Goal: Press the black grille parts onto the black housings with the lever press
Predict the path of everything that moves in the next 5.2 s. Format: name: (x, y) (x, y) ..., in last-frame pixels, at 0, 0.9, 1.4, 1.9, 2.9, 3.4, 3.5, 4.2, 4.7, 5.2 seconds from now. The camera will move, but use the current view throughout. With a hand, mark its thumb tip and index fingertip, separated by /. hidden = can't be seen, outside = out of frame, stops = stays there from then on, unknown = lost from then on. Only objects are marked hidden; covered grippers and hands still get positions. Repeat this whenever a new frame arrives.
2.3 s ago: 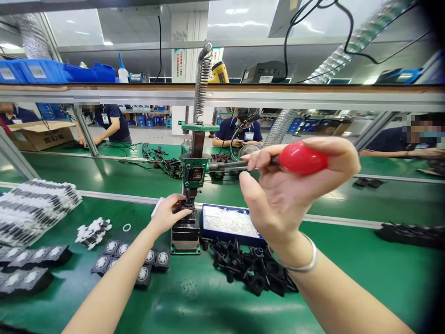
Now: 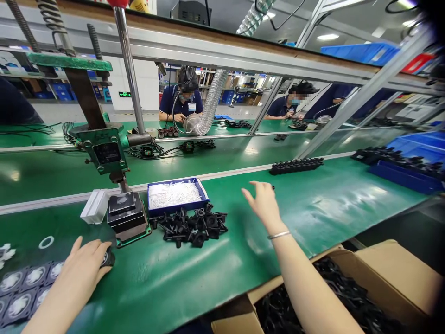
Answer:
press lever with red knob: (128, 60) (128, 60) (128, 60) (128, 60) (128, 60) (143, 19) (193, 34) (216, 100) outside outside
black housing with white impeller: (107, 259) (145, 278) (151, 291) (143, 295) (135, 295) (110, 205) (111, 203) (109, 202) (107, 209) (177, 213)
black grille cover with nozzle: hidden (176, 280) (175, 278) (148, 291) (145, 285) (118, 193) (120, 192) (119, 192) (119, 196) (178, 205)
left hand: (106, 260)/(110, 246) (151, 285)/(147, 257) (157, 303)/(149, 265) (157, 302)/(149, 267) (152, 296)/(146, 264) (125, 201)/(118, 190) (127, 200)/(119, 188) (129, 200)/(121, 189) (126, 207)/(120, 195) (163, 235)/(158, 217)
right hand: (240, 192)/(244, 187) (181, 266)/(181, 268) (176, 284)/(176, 278) (146, 301)/(145, 292) (145, 289)/(142, 272) outside (98, 59)/outside (128, 131)/(136, 103) (131, 138)/(138, 61) (180, 213)/(186, 201)

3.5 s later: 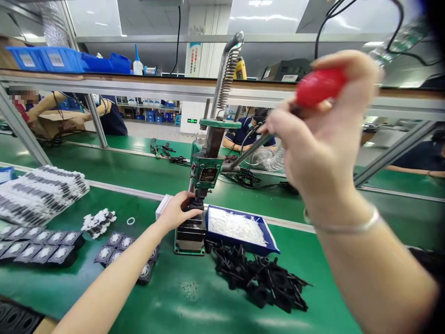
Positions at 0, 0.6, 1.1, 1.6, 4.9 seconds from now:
press lever with red knob: (318, 88) (345, 151) (259, 73) stops
black housing with white impeller: (194, 210) (192, 209) (193, 213) (251, 247) hidden
black grille cover with nozzle: (196, 202) (195, 202) (197, 206) (252, 239) hidden
left hand: (201, 212)/(195, 199) (202, 212)/(197, 200) (201, 218)/(198, 206) (232, 263)/(234, 241) (138, 276)/(155, 251)
right hand: (263, 122)/(296, 80) (268, 169)/(307, 159) (260, 172)/(294, 124) (254, 248)/(263, 239) (229, 313)/(221, 302)

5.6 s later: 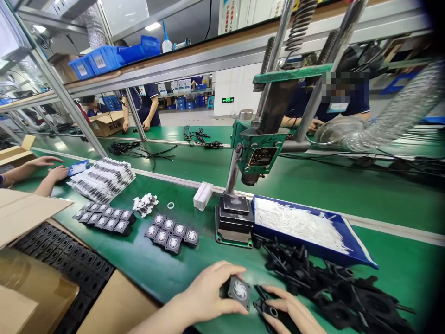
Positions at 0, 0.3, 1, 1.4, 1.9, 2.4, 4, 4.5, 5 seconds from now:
press lever with red knob: (330, 65) (330, 65) (330, 65) (330, 65) (330, 65) (330, 65) outside outside (366, 2)
black housing with white impeller: (238, 291) (244, 303) (244, 299) (246, 302) (238, 301) (239, 298) (237, 196) (237, 195) (241, 254)
black grille cover with nozzle: (273, 307) (270, 307) (271, 305) (280, 306) (250, 301) (248, 302) (240, 188) (240, 188) (246, 250)
left hand: (250, 326)/(245, 272) outside/(248, 277) (240, 307)/(240, 275) (245, 313)/(243, 276) (245, 316)/(245, 279) (245, 317)/(246, 281) (247, 202)/(239, 187) (249, 203)/(239, 186) (252, 265)/(242, 241)

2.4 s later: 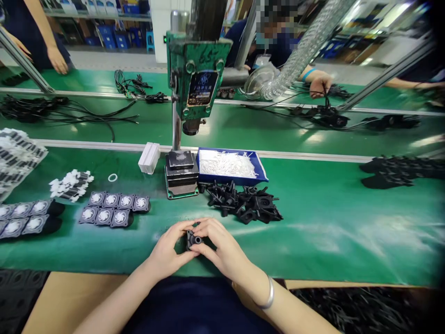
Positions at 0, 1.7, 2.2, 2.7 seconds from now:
press lever with red knob: (247, 35) outside hidden hidden
black housing with white impeller: (190, 241) (181, 153) (181, 152) (188, 208)
black grille cover with nozzle: (197, 240) (183, 143) (183, 144) (192, 203)
left hand: (195, 250)/(195, 225) (191, 157)/(183, 143) (192, 158)/(183, 142) (197, 214)/(188, 197)

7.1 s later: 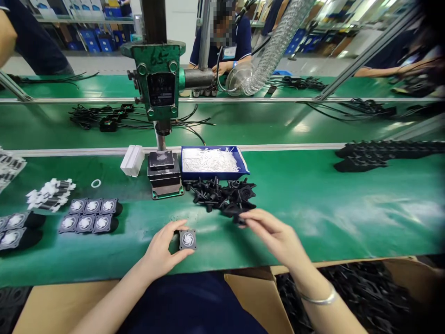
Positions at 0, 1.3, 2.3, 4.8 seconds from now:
black housing with white impeller: (187, 239) (182, 239) (181, 241) (192, 206)
black grille cover with nozzle: (237, 216) (188, 238) (184, 236) (196, 201)
left hand: (189, 248)/(185, 222) (190, 246)/(185, 221) (188, 245)/(182, 219) (197, 208)/(190, 197)
right hand: (248, 221)/(238, 218) (185, 246)/(187, 240) (191, 234)/(189, 224) (185, 208)/(191, 196)

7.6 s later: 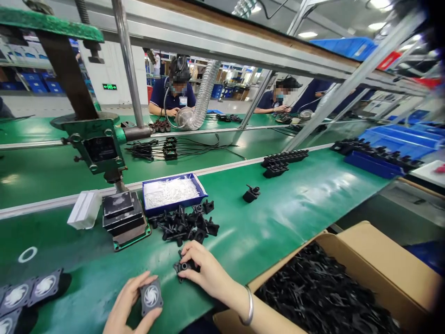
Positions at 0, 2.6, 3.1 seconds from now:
black grille cover with nozzle: (184, 267) hidden (159, 290)

